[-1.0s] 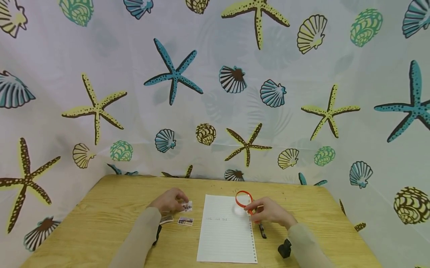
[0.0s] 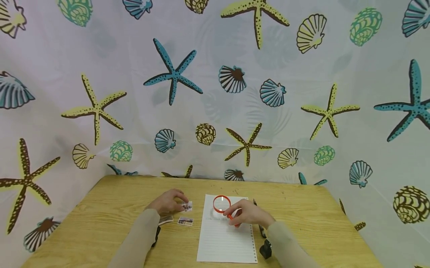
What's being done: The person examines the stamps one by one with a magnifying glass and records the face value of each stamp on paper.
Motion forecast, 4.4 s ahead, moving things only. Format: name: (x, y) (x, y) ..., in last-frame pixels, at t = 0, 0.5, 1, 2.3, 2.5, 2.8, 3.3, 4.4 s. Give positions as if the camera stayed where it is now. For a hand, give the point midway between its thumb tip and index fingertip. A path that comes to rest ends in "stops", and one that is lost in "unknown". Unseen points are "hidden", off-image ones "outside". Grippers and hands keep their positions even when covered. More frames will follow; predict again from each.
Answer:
orange magnifying glass: (224, 207) (218, 206) (210, 205) (196, 210) stops
right hand: (215, 210) (208, 209) (202, 209) (192, 212) stops

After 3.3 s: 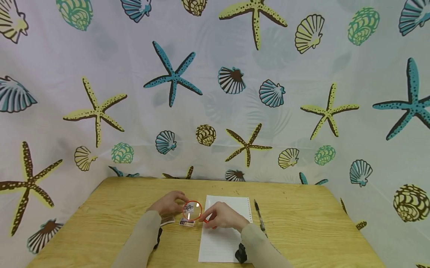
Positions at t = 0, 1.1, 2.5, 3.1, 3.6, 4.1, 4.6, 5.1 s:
orange magnifying glass: (196, 213) (198, 212) (227, 205) (244, 203) (254, 204) (263, 204) (271, 207) (277, 209)
left hand: (180, 200) (178, 200) (193, 191) (204, 199) (206, 205) (203, 209) stops
right hand: (193, 215) (194, 215) (215, 209) (230, 205) (238, 205) (246, 206) (254, 208) (257, 209)

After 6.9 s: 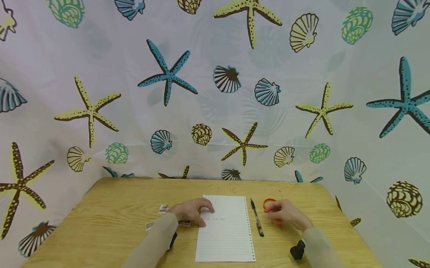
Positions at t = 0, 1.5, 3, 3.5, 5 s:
black pen: (257, 217) (257, 219) (253, 204) (249, 206) (246, 208)
right hand: (249, 205) (237, 207) (224, 194) (219, 202) (220, 207)

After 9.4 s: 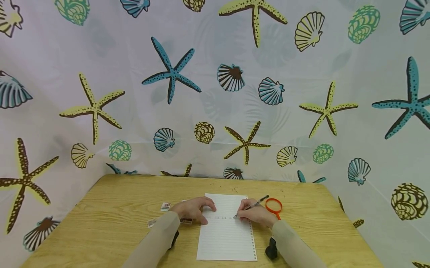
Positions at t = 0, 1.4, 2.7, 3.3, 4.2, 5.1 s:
black pen: (251, 206) (252, 206) (252, 205) (254, 203) (252, 224) (259, 221)
right hand: (225, 206) (225, 206) (225, 206) (224, 198) (229, 200) (238, 204)

